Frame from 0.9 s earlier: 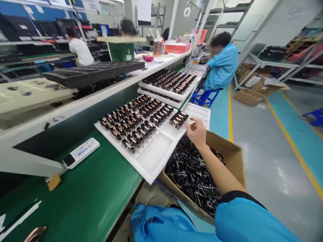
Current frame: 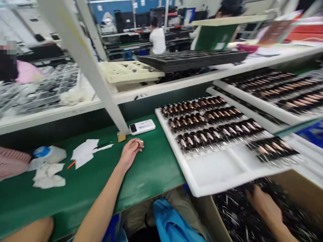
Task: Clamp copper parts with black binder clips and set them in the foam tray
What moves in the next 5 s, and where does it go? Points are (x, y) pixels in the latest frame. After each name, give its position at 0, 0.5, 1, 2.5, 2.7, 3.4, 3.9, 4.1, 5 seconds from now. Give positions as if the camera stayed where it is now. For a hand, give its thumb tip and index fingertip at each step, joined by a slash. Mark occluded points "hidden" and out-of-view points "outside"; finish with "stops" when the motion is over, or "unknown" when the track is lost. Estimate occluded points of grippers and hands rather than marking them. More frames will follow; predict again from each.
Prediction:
copper part: (140, 143) (141, 147) (132, 145) (131, 140) (132, 139) (136, 141) (140, 145) (138, 148) (137, 152)
black binder clip: hidden hidden (178, 130) (134, 147) (133, 147) (134, 148) (133, 148) (131, 150) (129, 151)
black binder clip: hidden hidden hidden hidden hidden hidden hidden (154, 146) (144, 151)
left hand: (140, 142)/(141, 140) (139, 147)/(140, 142) (132, 147)/(134, 141) (133, 140)/(133, 134) (133, 140)/(132, 134) (138, 142)/(136, 137) (141, 147)/(140, 141) (139, 150)/(140, 144) (138, 152)/(141, 146)

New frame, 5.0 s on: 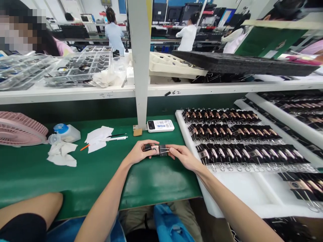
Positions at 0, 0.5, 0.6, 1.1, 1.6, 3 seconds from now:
copper part: (155, 150) (158, 151) (158, 151) (316, 179) (305, 184) hidden
black binder clip: (147, 147) (151, 150) (150, 150) (308, 171) (297, 174) hidden
black binder clip: (163, 151) (164, 152) (164, 152) (322, 188) (311, 194) hidden
left hand: (158, 151)/(159, 145) (161, 155)/(162, 148) (161, 155)/(162, 146) (151, 136)/(154, 134) (152, 134)/(153, 134) (153, 140)/(155, 140)
right hand: (169, 148)/(163, 150) (165, 149)/(160, 147) (163, 152)/(160, 149) (321, 182)/(322, 179) (308, 188)/(314, 185) unknown

